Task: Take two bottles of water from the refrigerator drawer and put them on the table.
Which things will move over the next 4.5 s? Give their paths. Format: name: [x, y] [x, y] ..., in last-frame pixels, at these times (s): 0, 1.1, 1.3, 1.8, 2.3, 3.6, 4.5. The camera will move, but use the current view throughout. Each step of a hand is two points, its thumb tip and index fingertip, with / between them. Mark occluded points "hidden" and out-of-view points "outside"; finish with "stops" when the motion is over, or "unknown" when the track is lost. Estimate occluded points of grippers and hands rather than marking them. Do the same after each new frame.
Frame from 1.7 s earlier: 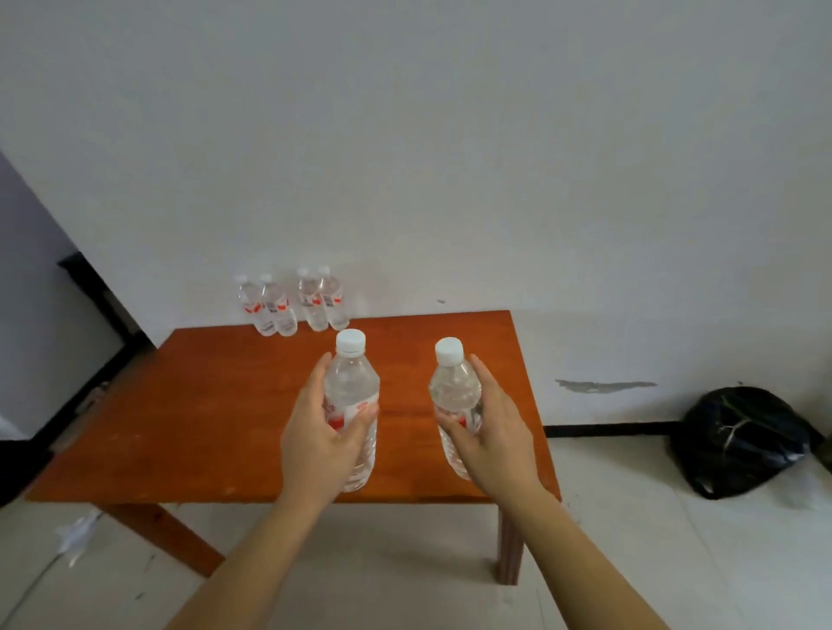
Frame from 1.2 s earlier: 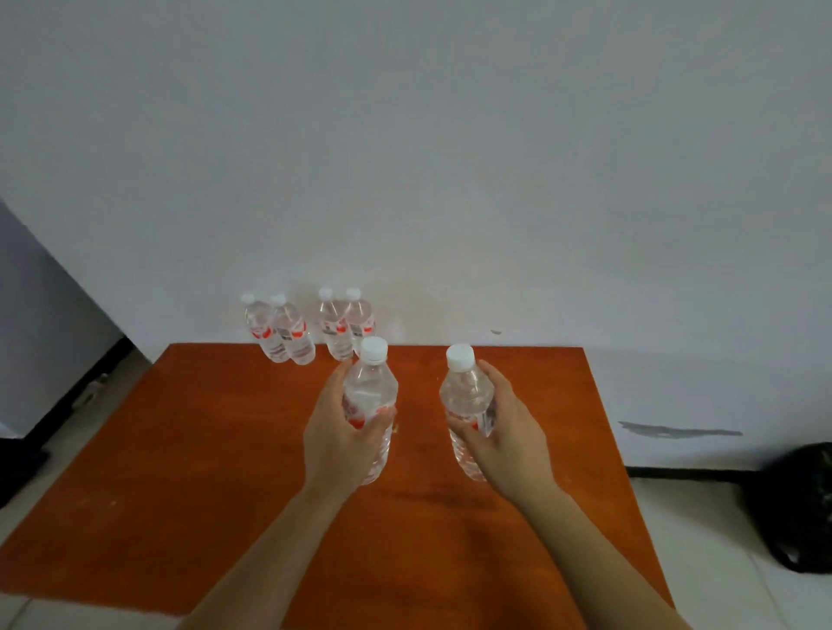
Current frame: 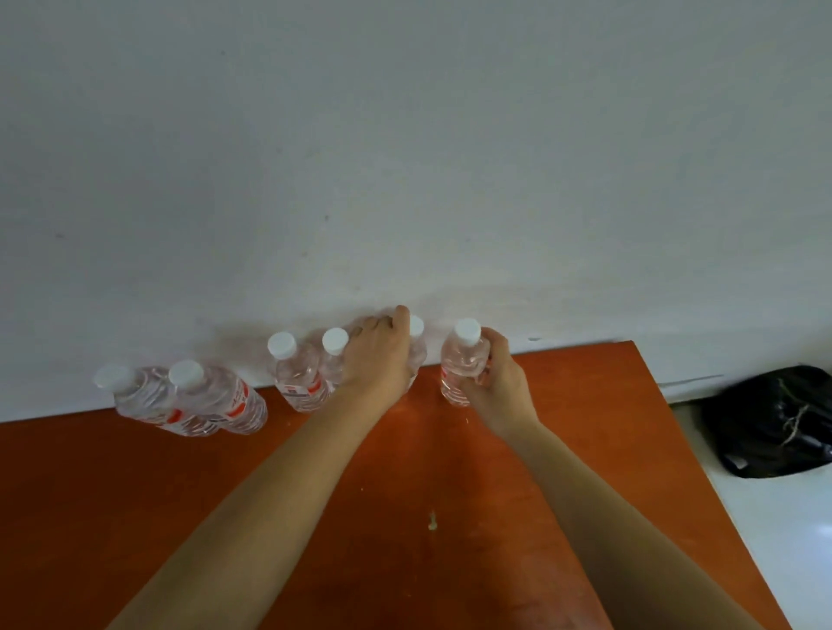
clear water bottle with white cap: [413, 349] [385, 362] stops
clear water bottle with white cap: [463, 362] [438, 362] stops
left hand: [405, 365]/[399, 317] outside/[777, 378] outside unknown
right hand: [451, 377]/[477, 329] outside outside unknown

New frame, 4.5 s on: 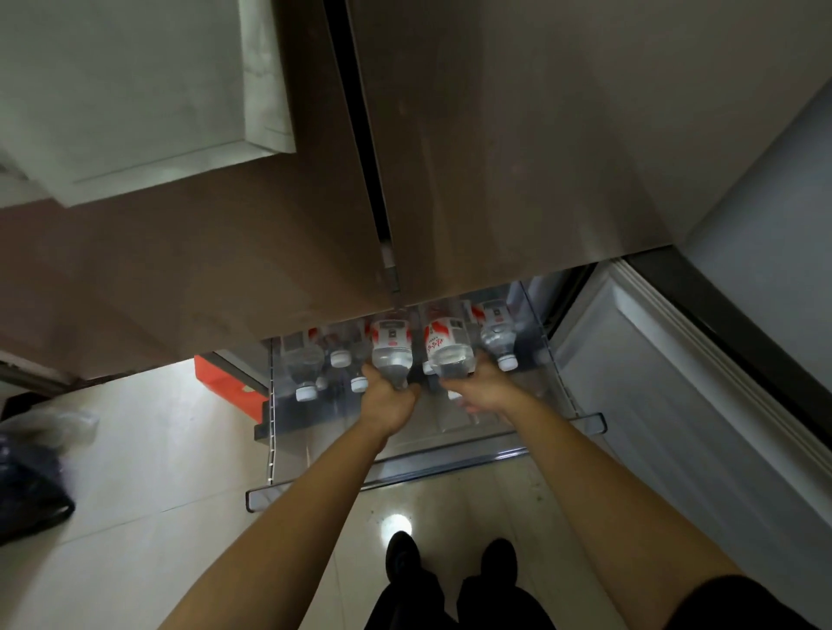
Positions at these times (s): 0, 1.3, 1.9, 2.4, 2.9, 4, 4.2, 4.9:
clear water bottle with white cap: [391, 348] [390, 401] [356, 388] outside hidden hidden hidden hidden
clear water bottle with white cap: [447, 348] [456, 386] [438, 371] [191, 514] hidden hidden hidden hidden
left hand: [417, 385]/[382, 365] [415, 413]/[386, 375] [385, 407]/[335, 378] outside unknown
right hand: [439, 381]/[457, 359] [432, 411]/[455, 354] [417, 395]/[439, 345] [179, 555]/[161, 442] unknown

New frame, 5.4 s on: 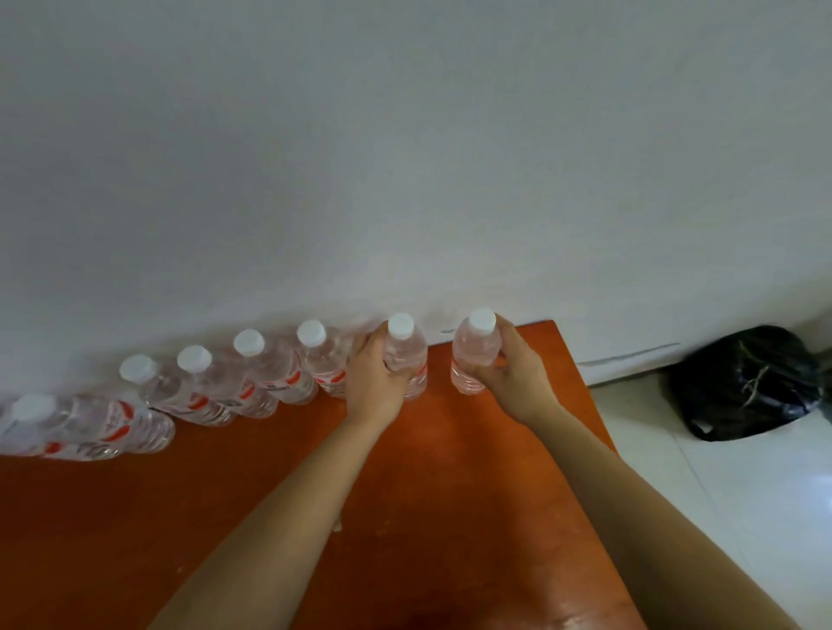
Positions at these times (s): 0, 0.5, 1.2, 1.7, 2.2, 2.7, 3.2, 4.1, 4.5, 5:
clear water bottle with white cap: [406, 355] [398, 343] [378, 349] [369, 350] stops
clear water bottle with white cap: [474, 351] [452, 340] [413, 340] stops
left hand: [414, 366]/[394, 324] [399, 350]/[386, 295] [366, 350]/[365, 300] [257, 345]/[230, 289] outside/[597, 514] unknown
right hand: [458, 362]/[481, 315] [446, 357]/[459, 309] [408, 360]/[424, 316] [429, 300]/[459, 246] outside unknown

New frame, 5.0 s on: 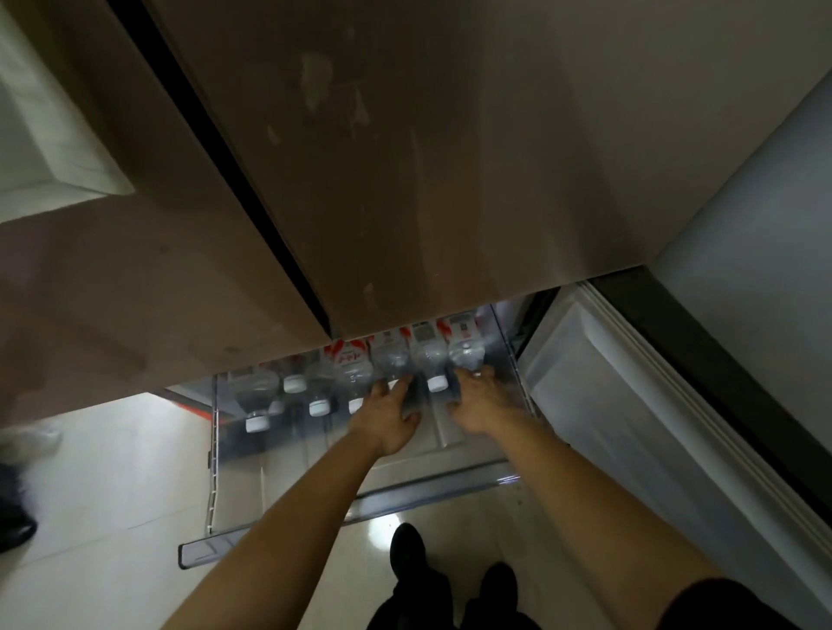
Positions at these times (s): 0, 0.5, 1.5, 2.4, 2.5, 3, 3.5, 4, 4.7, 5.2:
clear water bottle with white cap: [391, 356] [388, 359] [393, 393] [187, 541] outside hidden hidden hidden hidden hidden
clear water bottle with white cap: [464, 344] [466, 356] [487, 409] [363, 419] [289, 463] outside hidden hidden hidden hidden
left hand: [418, 412]/[408, 370] [407, 416]/[399, 390] [427, 423]/[386, 369] [267, 527]/[109, 524] outside unknown
right hand: [446, 404]/[456, 362] [468, 411]/[455, 391] [470, 444]/[491, 383] [339, 471]/[362, 385] [265, 519]/[279, 421] unknown

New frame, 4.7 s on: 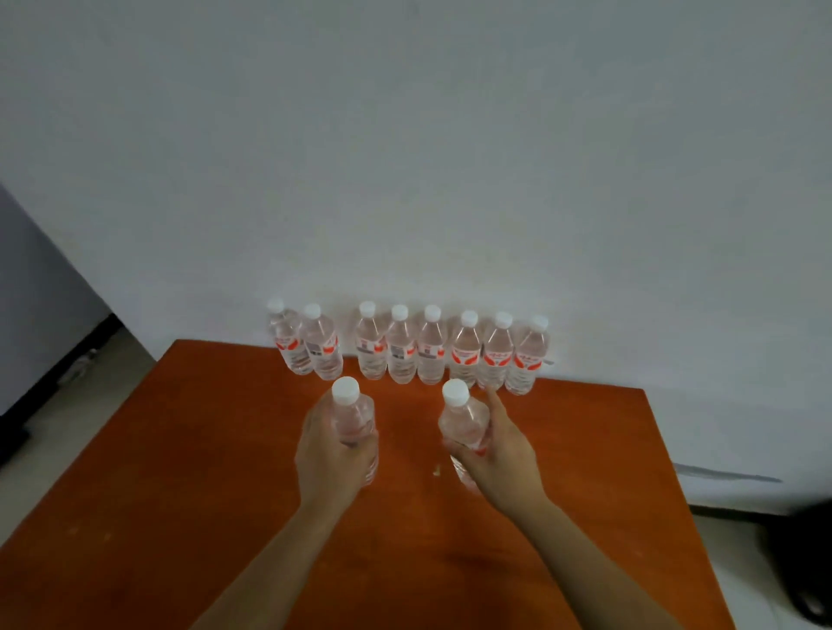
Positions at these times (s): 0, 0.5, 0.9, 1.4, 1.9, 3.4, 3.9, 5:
clear water bottle with white cap: [354, 426] [363, 371] [394, 362] stops
clear water bottle with white cap: [464, 429] [415, 385] [421, 369] [424, 378] stops
left hand: [378, 427]/[343, 389] [375, 372]/[355, 341] [404, 363]/[384, 331] [392, 329]/[390, 323] [509, 316]/[507, 288] unknown
right hand: [442, 443]/[484, 382] [399, 389]/[419, 353] [408, 370]/[425, 338] [421, 357]/[435, 327] [593, 349]/[630, 314] unknown

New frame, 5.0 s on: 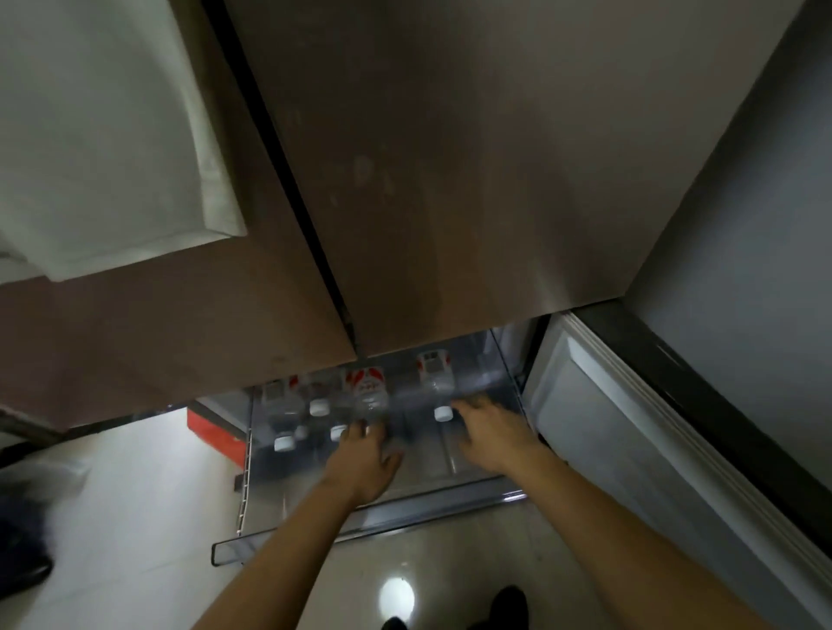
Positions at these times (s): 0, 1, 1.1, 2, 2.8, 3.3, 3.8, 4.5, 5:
clear water bottle with white cap: [369, 391] [364, 406] [360, 395] [360, 441] outside hidden hidden hidden hidden
clear water bottle with white cap: [438, 381] [435, 396] [431, 385] [464, 429] [249, 478] hidden hidden hidden hidden
left hand: [400, 449]/[384, 415] [379, 465]/[373, 438] [372, 443]/[364, 425] [381, 467]/[348, 425] outside unknown
right hand: [462, 436]/[452, 400] [431, 463]/[429, 436] [424, 442]/[426, 425] [441, 451]/[476, 397] [247, 540]/[243, 421] unknown

